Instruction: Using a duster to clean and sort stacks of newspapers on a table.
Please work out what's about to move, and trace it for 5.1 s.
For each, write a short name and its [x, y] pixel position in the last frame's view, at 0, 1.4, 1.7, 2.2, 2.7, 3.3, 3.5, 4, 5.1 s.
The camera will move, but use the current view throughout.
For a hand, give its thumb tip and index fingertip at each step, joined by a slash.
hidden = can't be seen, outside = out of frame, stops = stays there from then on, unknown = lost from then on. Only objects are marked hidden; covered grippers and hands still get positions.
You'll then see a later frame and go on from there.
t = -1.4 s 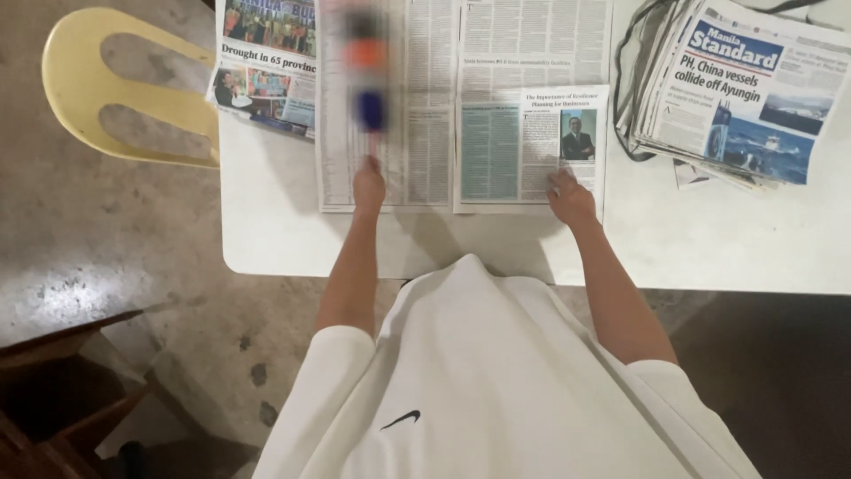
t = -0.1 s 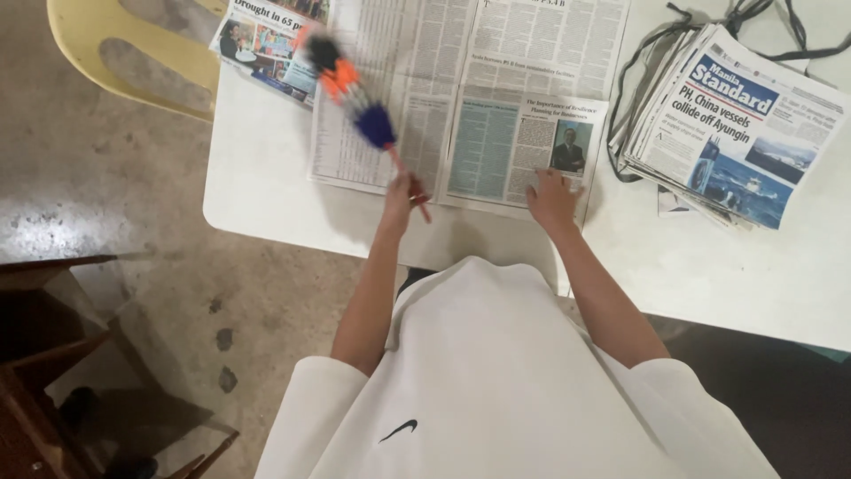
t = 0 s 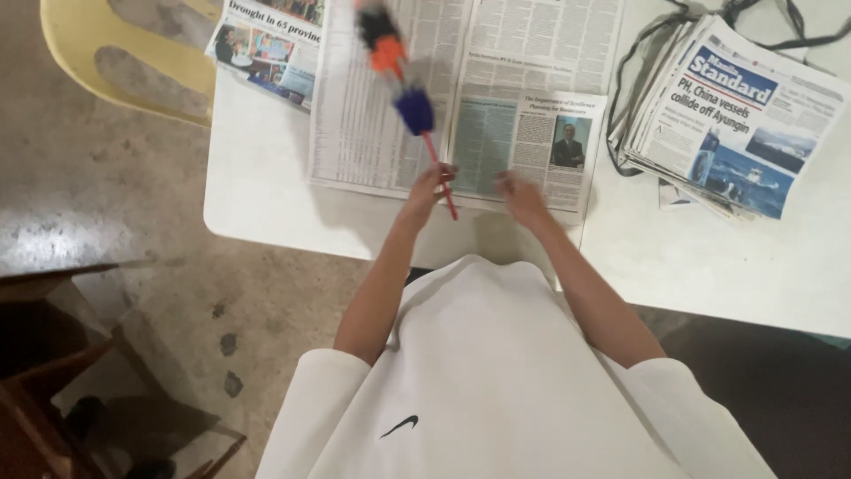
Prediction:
multicolored feather duster: [403, 87] [610, 148] [611, 143] [641, 142] [578, 150] [547, 103] [486, 94] [424, 57] [338, 137]
open broadsheet newspaper: [455, 96] [455, 96] [455, 96] [471, 99] [483, 105] stops
left hand: [437, 163]/[450, 172] [495, 211]/[495, 187] [540, 210]/[548, 188] [506, 176]/[509, 170] [392, 176]/[387, 171] [451, 185]/[461, 172] [497, 192]/[496, 201] [390, 133]/[392, 132] [366, 209]/[376, 217]
right hand: [498, 184]/[498, 177] [602, 258]/[600, 256] [594, 256]/[594, 249] [599, 254]/[591, 251] [578, 249]/[575, 246] [509, 219]/[503, 215] [485, 220]/[482, 208] [536, 227]/[553, 202] [512, 211]/[525, 185]

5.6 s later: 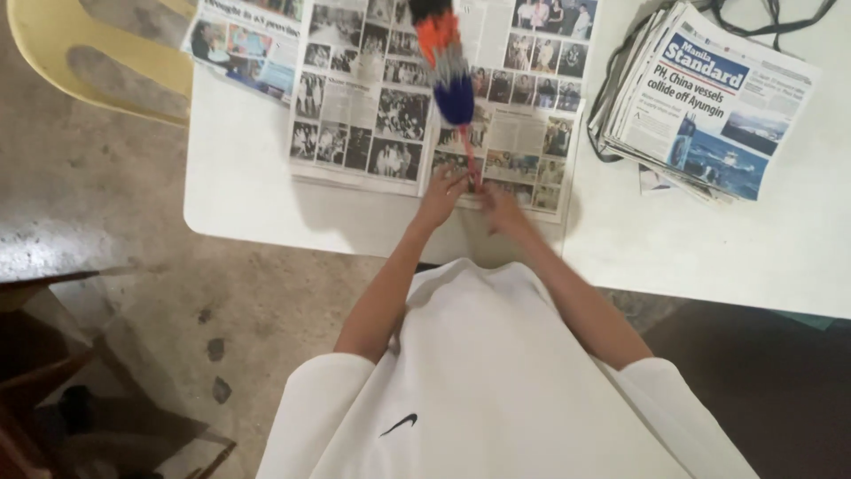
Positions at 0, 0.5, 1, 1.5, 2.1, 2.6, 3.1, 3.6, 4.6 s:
multicolored feather duster: [449, 80] [478, 154] [515, 148] [556, 76] [604, 84] [619, 103] [625, 108] [684, 94] [599, 93]
open broadsheet newspaper: [436, 90] [436, 90] [436, 90] [436, 90] [436, 90] [456, 102] [469, 114] [490, 108] [494, 114]
left hand: [469, 178]/[467, 169] [455, 196]/[451, 183] [454, 193]/[446, 188] [496, 206]/[506, 183] [499, 202]/[506, 188] [496, 200]/[505, 186] [485, 165]/[481, 163] [489, 141]/[483, 135] [411, 94]/[412, 92]
right hand: [478, 196]/[480, 187] [569, 221]/[566, 216] [583, 238]/[581, 232] [559, 190]/[558, 189] [593, 207]/[586, 212] [595, 224]/[587, 226] [582, 224]/[571, 228] [591, 211]/[578, 213] [560, 201]/[553, 202]

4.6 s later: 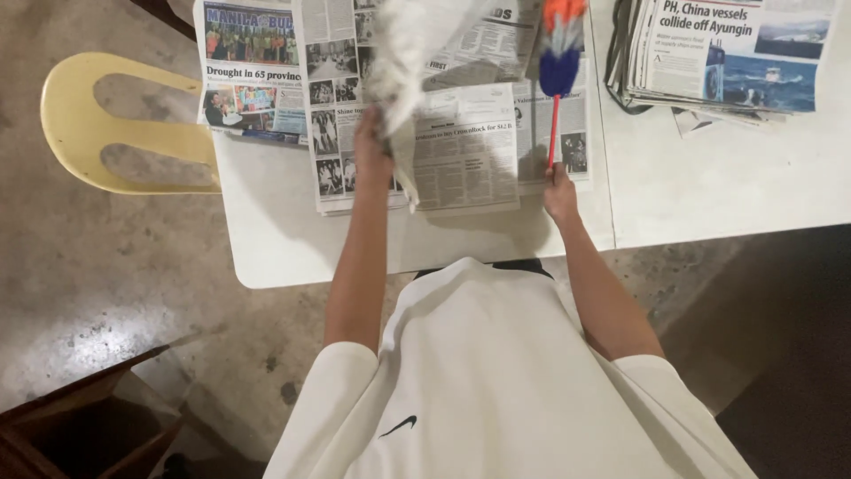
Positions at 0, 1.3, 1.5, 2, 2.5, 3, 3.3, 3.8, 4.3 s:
multicolored feather duster: [561, 51] outside outside [434, 45] [461, 60] [310, 60] [464, 146] [440, 152] [408, 93]
open broadsheet newspaper: [445, 96] [445, 83] [457, 79] stops
left hand: [371, 99]/[375, 98] [332, 182]/[343, 181] [314, 178]/[294, 178] [451, 164]/[460, 170] [419, 169]/[419, 167] [362, 148]/[363, 144] [387, 214]/[389, 215] [393, 238]/[398, 237] [477, 189]/[467, 175]
right hand: [550, 167]/[546, 170] [598, 119]/[592, 121] [571, 127]/[566, 137] [479, 183]/[475, 177] [518, 200]/[516, 169] [520, 198]/[518, 173] [518, 193]/[511, 171] [517, 183]/[508, 161] [456, 181]/[458, 178]

